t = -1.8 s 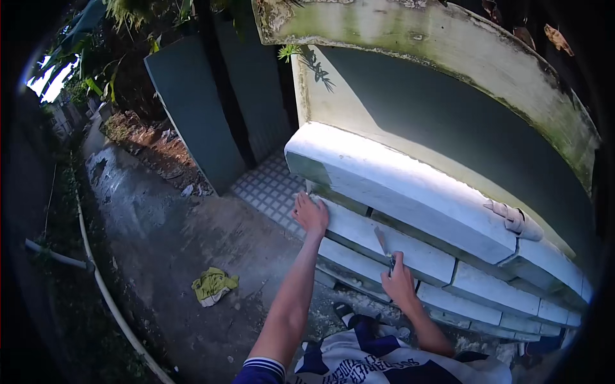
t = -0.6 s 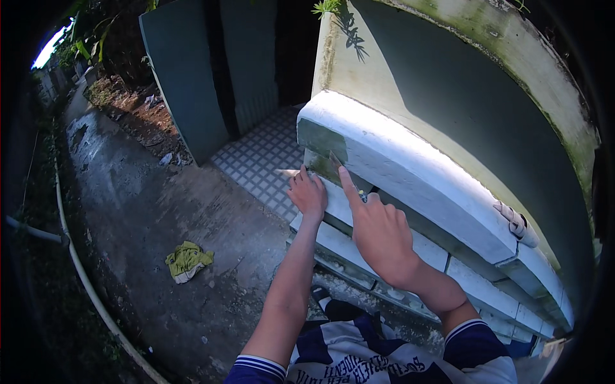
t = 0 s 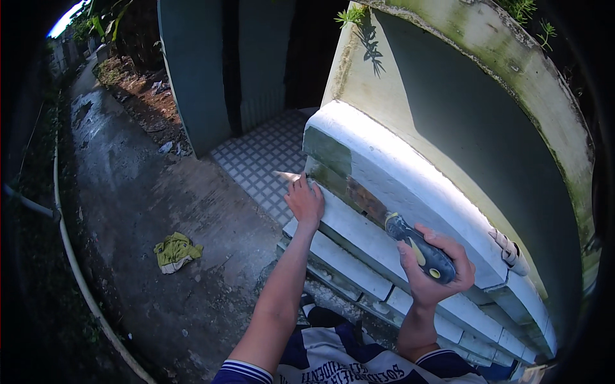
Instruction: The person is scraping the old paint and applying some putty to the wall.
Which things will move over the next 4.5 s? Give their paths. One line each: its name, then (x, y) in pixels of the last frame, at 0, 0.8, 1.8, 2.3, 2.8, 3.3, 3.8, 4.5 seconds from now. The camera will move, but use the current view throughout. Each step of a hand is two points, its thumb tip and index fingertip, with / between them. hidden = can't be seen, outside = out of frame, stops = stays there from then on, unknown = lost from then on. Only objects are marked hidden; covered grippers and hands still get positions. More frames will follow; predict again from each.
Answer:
putty knife with dark blue and yellow handle: (396, 227) (377, 202) (368, 203) (381, 208) (379, 208) (383, 215) (381, 205) (373, 200)
right hand: (403, 243)/(423, 239) (402, 237)/(399, 241) (404, 264)/(396, 246) (403, 257)/(400, 245) (398, 249)/(393, 239) (394, 258)/(391, 245) (399, 260)/(395, 244) (398, 249)/(393, 237)

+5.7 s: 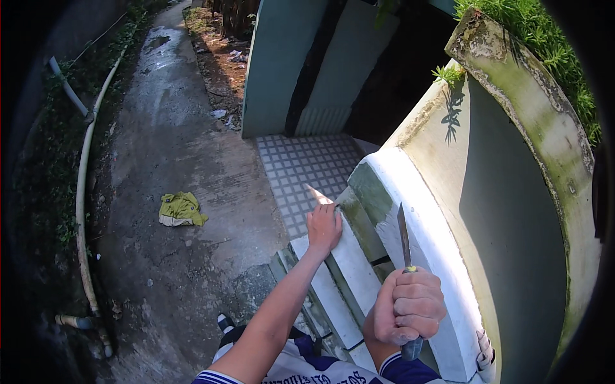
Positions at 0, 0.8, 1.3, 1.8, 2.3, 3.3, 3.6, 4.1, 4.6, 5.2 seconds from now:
putty knife with dark blue and yellow handle: (410, 272) (403, 250) (413, 253) (396, 254) (400, 257) (373, 267) (376, 317) (366, 330) (374, 313) (370, 331)
left hand: (338, 213)/(333, 203) (339, 213)/(335, 203) (337, 213)/(333, 203) (332, 212)/(329, 203) (335, 213)/(331, 204) (324, 213)/(322, 202) (331, 223)/(317, 199) (320, 204)/(299, 170) (321, 205)/(302, 176) (357, 230)/(345, 192)
right hand: (402, 325)/(398, 304) (403, 298)/(401, 291) (399, 318)/(401, 297) (387, 323)/(389, 304) (398, 313)/(392, 298) (350, 297)/(355, 299) (362, 339)/(362, 337) (355, 344)/(358, 345) (357, 325)/(361, 330) (364, 332)/(361, 339)

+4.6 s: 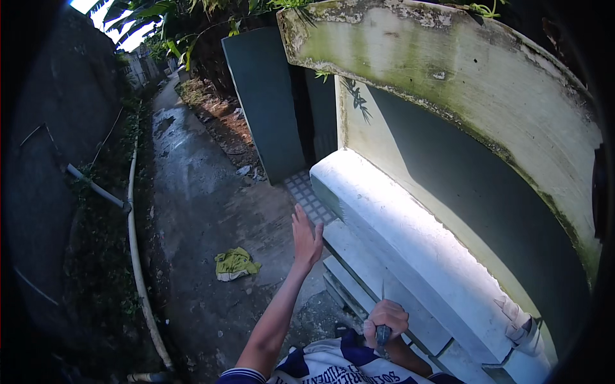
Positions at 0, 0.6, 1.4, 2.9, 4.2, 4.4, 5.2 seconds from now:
putty knife with dark blue and yellow handle: (383, 306) (390, 325) (349, 362) (346, 266) (337, 261) (343, 265) (347, 273)
left hand: (324, 222)/(301, 203) (352, 233)/(329, 204) (281, 295)/(285, 297) (337, 229)/(330, 217) (332, 220)/(331, 223) (334, 219)/(328, 215) (332, 220)/(326, 217)
right hand: (367, 320)/(374, 325) (381, 327)/(384, 335) (335, 352)/(344, 362) (318, 307)/(336, 305) (321, 294)/(333, 300) (322, 299)/(336, 303) (328, 306)/(340, 305)

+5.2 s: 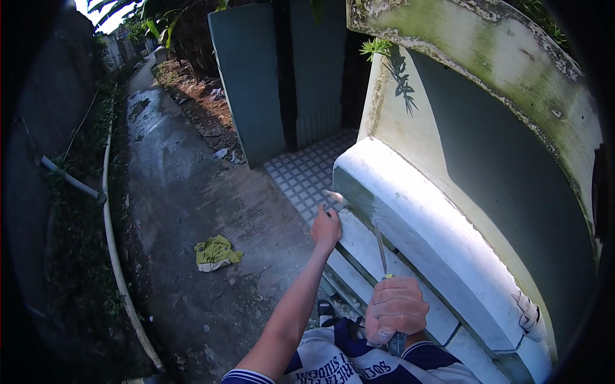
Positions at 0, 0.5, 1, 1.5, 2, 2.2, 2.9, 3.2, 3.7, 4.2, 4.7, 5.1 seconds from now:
putty knife with dark blue and yellow handle: (388, 279) (379, 259) (389, 266) (397, 274) (384, 263) (384, 263) (382, 255) (381, 244) (385, 257) (372, 336) (373, 344) (351, 326)
left hand: (330, 209)/(321, 205) (331, 209)/(323, 206) (333, 210)/(326, 205) (332, 210)/(325, 206) (331, 209)/(325, 207) (332, 208)/(325, 206) (331, 211)/(324, 207) (332, 211)/(324, 208) (334, 211)/(327, 205) (376, 238)/(370, 206) (364, 235)/(363, 207) (292, 256)/(276, 235)
right hand: (377, 319)/(379, 312) (378, 307)/(378, 303) (383, 318)/(384, 308) (381, 305)/(380, 302) (364, 308)/(370, 302) (363, 309)/(371, 304) (377, 306)/(379, 305) (390, 311)/(385, 303) (372, 293)/(378, 296) (361, 322)/(366, 328) (361, 331)/(366, 337) (337, 335)/(348, 318)

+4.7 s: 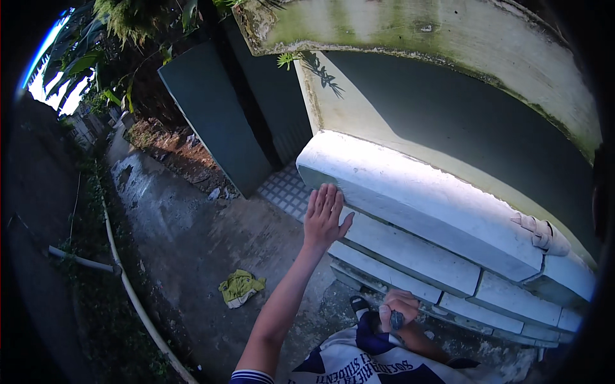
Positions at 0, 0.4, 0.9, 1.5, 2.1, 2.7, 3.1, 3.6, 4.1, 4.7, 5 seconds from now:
putty knife with dark blue and yellow handle: (396, 315) (368, 304) (367, 265) (367, 251) (377, 255) (375, 249) (376, 247) (377, 249) (378, 248) (374, 248) (364, 241)
left hand: (353, 220)/(341, 195) (303, 263)/(281, 249) (327, 243)/(317, 218) (346, 210)/(336, 197) (341, 225)/(335, 211) (371, 254)/(371, 253) (408, 248)/(392, 259) (411, 258)/(393, 262) (409, 268)/(394, 271) (404, 263)/(386, 270) (388, 243)/(376, 255)
right hand: (379, 306)/(387, 311) (357, 316)/(363, 298) (365, 294)/(375, 260) (369, 268)/(366, 254) (380, 282)/(382, 264) (377, 278)/(382, 259) (381, 313)/(420, 280) (374, 345)/(383, 332) (363, 306)/(370, 315) (351, 347)/(363, 350) (356, 339)/(371, 338)

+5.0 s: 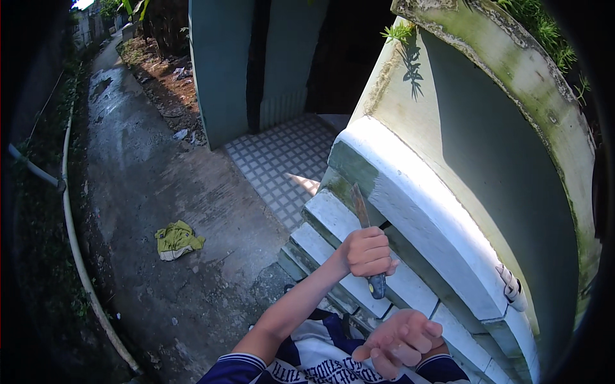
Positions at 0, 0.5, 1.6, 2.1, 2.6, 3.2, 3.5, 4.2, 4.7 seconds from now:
putty knife with dark blue and yellow handle: (369, 241) (382, 254) (373, 250) (366, 267) (426, 263) (422, 201) (399, 191) (406, 182) (407, 190)
left hand: (393, 251)/(376, 259) (403, 274)/(388, 279) (390, 260)/(376, 266) (384, 286)/(382, 280) (349, 143)/(350, 120) (383, 112)/(361, 112) (383, 112)/(362, 113) (384, 117)/(363, 113) (371, 123)/(372, 99)
right hand: (350, 345)/(369, 345) (337, 348)/(351, 354) (345, 327)/(375, 332) (358, 306)/(394, 285) (440, 316)/(439, 286) (414, 221)/(416, 223) (394, 166)/(391, 181) (417, 190)/(410, 205) (388, 186)/(394, 203)

